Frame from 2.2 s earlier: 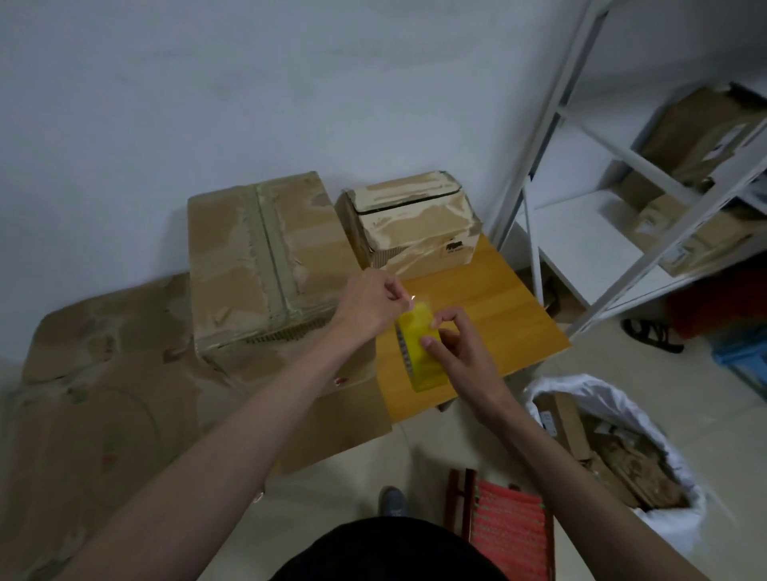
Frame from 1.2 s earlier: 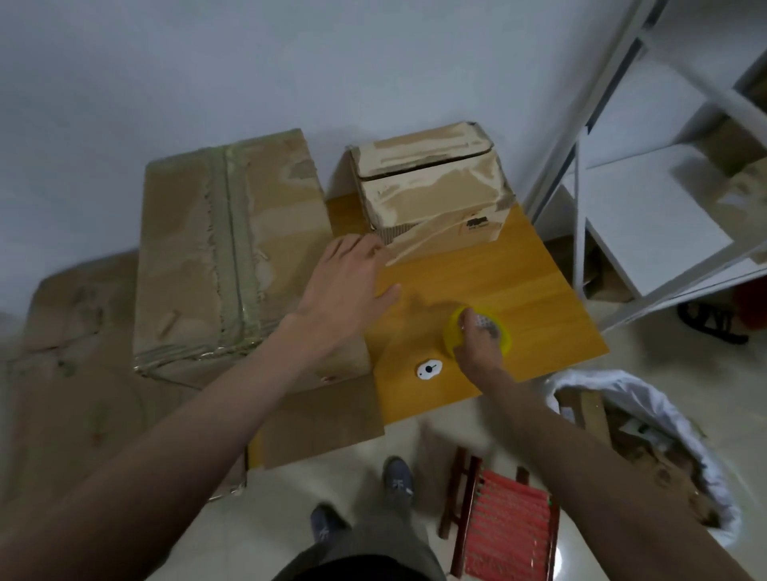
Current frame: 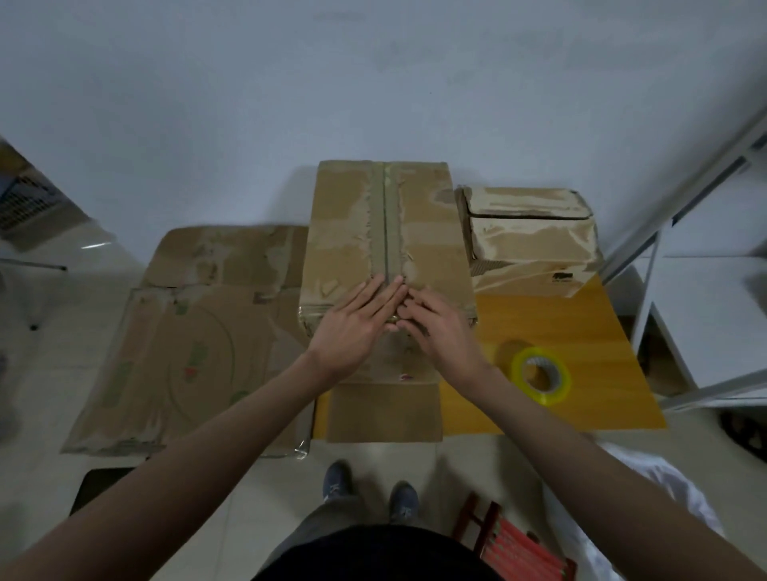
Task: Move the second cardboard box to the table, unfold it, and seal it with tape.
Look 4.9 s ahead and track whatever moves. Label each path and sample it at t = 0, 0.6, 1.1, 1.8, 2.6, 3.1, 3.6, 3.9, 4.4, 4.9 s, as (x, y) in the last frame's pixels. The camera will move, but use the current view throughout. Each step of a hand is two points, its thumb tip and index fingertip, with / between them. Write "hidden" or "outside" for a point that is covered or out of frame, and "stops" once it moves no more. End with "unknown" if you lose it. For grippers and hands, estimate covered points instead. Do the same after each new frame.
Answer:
yellow packing tape roll: (541, 376) (541, 376) (541, 376) (541, 376) (541, 376) (541, 376) (541, 376) (539, 374) (566, 310) (534, 204)
left hand: (392, 327)/(396, 287) (383, 241)/(385, 210) (383, 175)/(382, 154) (385, 161)/(385, 158) (408, 264)/(408, 217) (560, 323)/(559, 287) (518, 359)/(510, 339) (512, 357)/(506, 336) (542, 275)/(551, 261) (511, 159)/(514, 159)
right hand: (402, 321)/(404, 314) (392, 243)/(392, 214) (387, 175)/(389, 155) (388, 161)/(388, 159) (422, 261)/(424, 233) (592, 331)/(593, 306) (532, 392)/(543, 370) (535, 398)/(533, 390) (573, 335)/(573, 312) (560, 232)/(553, 207)

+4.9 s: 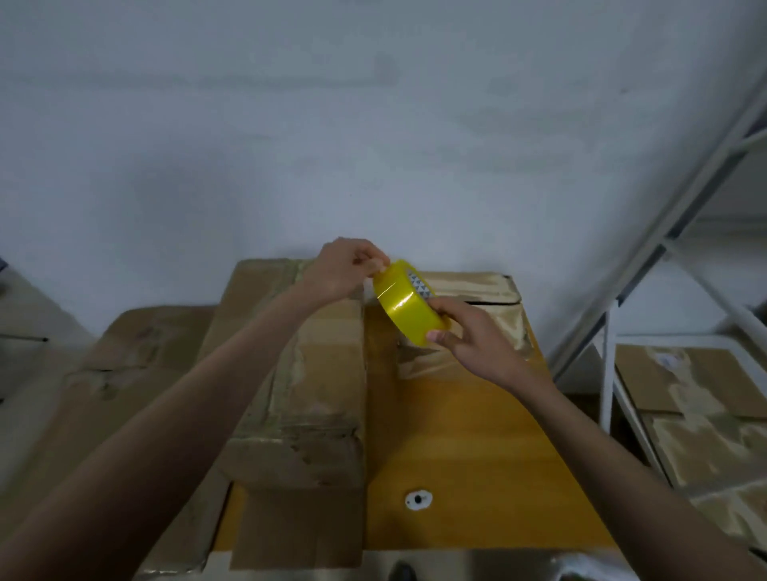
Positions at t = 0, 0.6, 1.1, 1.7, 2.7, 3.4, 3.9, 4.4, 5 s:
yellow packing tape roll: (410, 304) (345, 252) (298, 217) (285, 241) (290, 236) (334, 232) (337, 232) (379, 238) (375, 242)
left hand: (377, 264)/(384, 264) (281, 219)/(278, 222) (232, 230)/(231, 228) (235, 252)/(234, 261) (269, 270)/(250, 243) (272, 272)/(259, 246) (302, 268)/(283, 244) (311, 270)/(300, 244) (353, 281)/(310, 248)
right hand: (429, 333)/(424, 308) (328, 249)/(347, 225) (310, 212)/(288, 184) (284, 221)/(264, 207) (294, 240)/(307, 223) (345, 230)/(340, 204) (344, 237)/(352, 226) (393, 235)/(388, 212) (389, 238)/(381, 212)

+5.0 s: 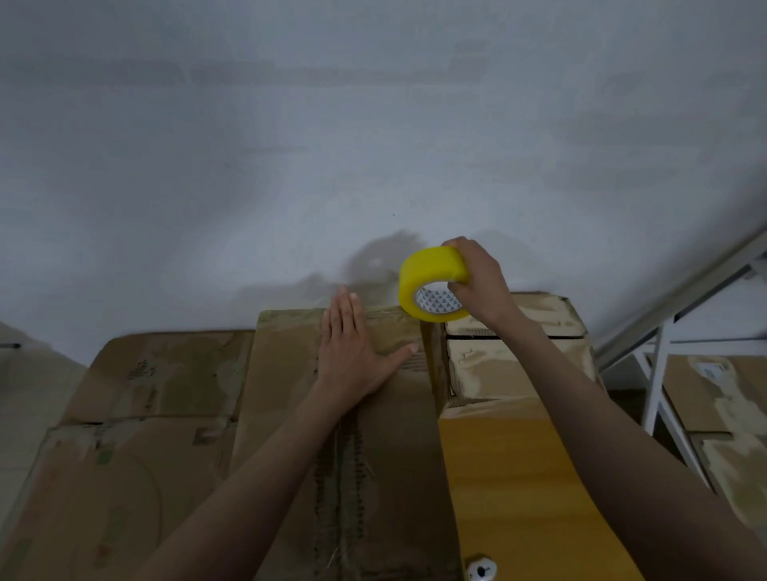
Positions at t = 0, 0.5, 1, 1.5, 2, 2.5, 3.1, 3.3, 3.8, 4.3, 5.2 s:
yellow packing tape roll: (435, 285) (460, 311) (452, 326) (449, 321) (449, 321) (449, 321) (449, 321) (443, 321) (449, 317) (461, 315) (454, 322)
small white oval cutter: (482, 570) (482, 570) (482, 570) (482, 570) (479, 573) (475, 471) (470, 328) (459, 313) (452, 310) (445, 307) (491, 340)
left hand: (414, 345)/(351, 293) (415, 355)/(364, 300) (421, 351)/(393, 299) (424, 351)/(403, 305) (421, 352)/(399, 307) (423, 351)/(400, 306) (433, 293)/(433, 278) (442, 291)/(447, 286) (443, 293)/(462, 299) (430, 289)/(459, 298) (467, 302)/(464, 294)
right hand: (456, 284)/(445, 250) (484, 314)/(468, 283) (471, 334)/(466, 303) (493, 380)/(503, 350) outside/(481, 558) (476, 553)/(482, 539) (476, 327)/(472, 314) (458, 319)/(466, 315) (448, 310)/(455, 295) (440, 308)/(447, 294) (472, 339)/(476, 300)

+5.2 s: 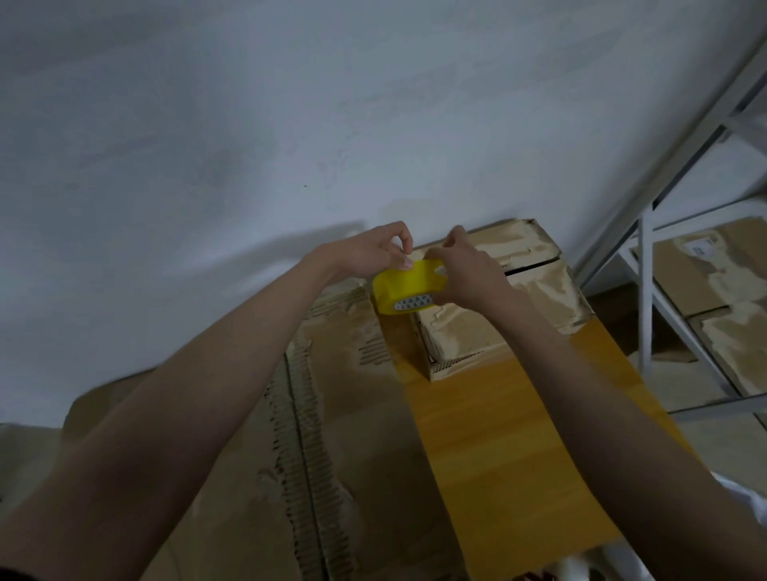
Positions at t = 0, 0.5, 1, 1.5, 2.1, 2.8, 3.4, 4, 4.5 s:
yellow packing tape roll: (410, 287) (444, 320) (459, 318) stops
small white oval cutter: (450, 301) (481, 310) (501, 300) (512, 318) stops
left hand: (414, 264)/(408, 255) (372, 297)/(371, 302) (377, 303)/(382, 297) (377, 304)/(381, 300) (334, 327)/(334, 292) (229, 362)/(218, 326) (235, 322)/(244, 318) (201, 330)/(212, 327) (268, 315)/(279, 305)
right hand: (432, 301)/(427, 256) (451, 327)/(468, 290) (474, 303)/(491, 307) (517, 322)/(519, 316) (421, 290)/(408, 273) (342, 311)/(337, 295) (319, 290)/(319, 293) (337, 280)/(328, 288) (294, 299)/(298, 301)

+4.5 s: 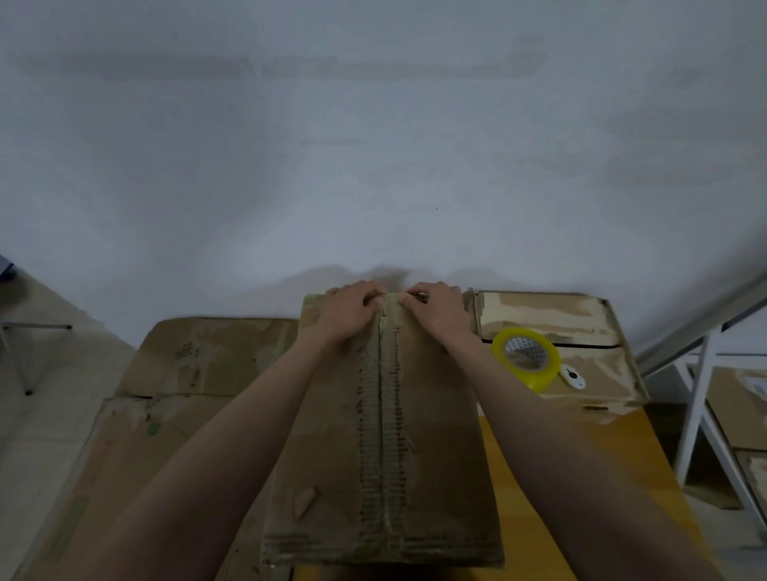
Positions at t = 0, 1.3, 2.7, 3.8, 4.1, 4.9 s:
yellow packing tape roll: (525, 358) (525, 358) (515, 364) (401, 479) (383, 481) (418, 442)
left hand: (378, 297)/(386, 293) (314, 309)/(305, 283) (477, 366)/(485, 329) (364, 536)/(383, 490) (356, 499)/(372, 448) (400, 400)/(404, 385)
right hand: (404, 291)/(402, 295) (465, 303)/(469, 298) (520, 411)/(519, 376) (388, 491)/(393, 453) (379, 506)/(370, 470) (450, 499)/(436, 466)

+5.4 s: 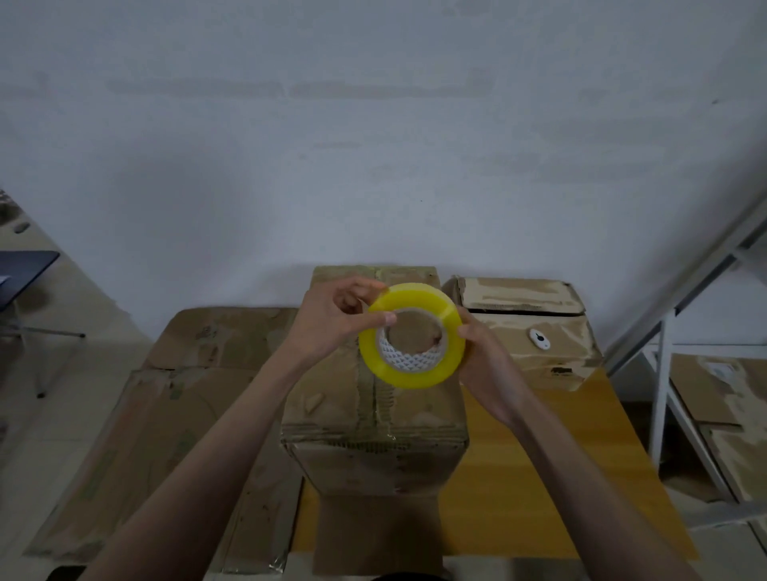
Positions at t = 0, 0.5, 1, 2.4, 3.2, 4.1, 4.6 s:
yellow packing tape roll: (412, 335) (423, 343) (426, 321) (432, 335) (438, 346) stops
left hand: (395, 315)/(388, 286) (406, 321)/(407, 292) (416, 305)/(407, 277) (409, 319)/(409, 312) (407, 342)/(408, 336) (420, 323)/(415, 316) (418, 329)/(408, 343)
right hand: (443, 327)/(426, 303) (428, 326)/(427, 310) (391, 361)/(406, 324) (400, 371)/(424, 356) (404, 386)/(419, 354) (400, 371)/(424, 355) (404, 377)/(424, 364)

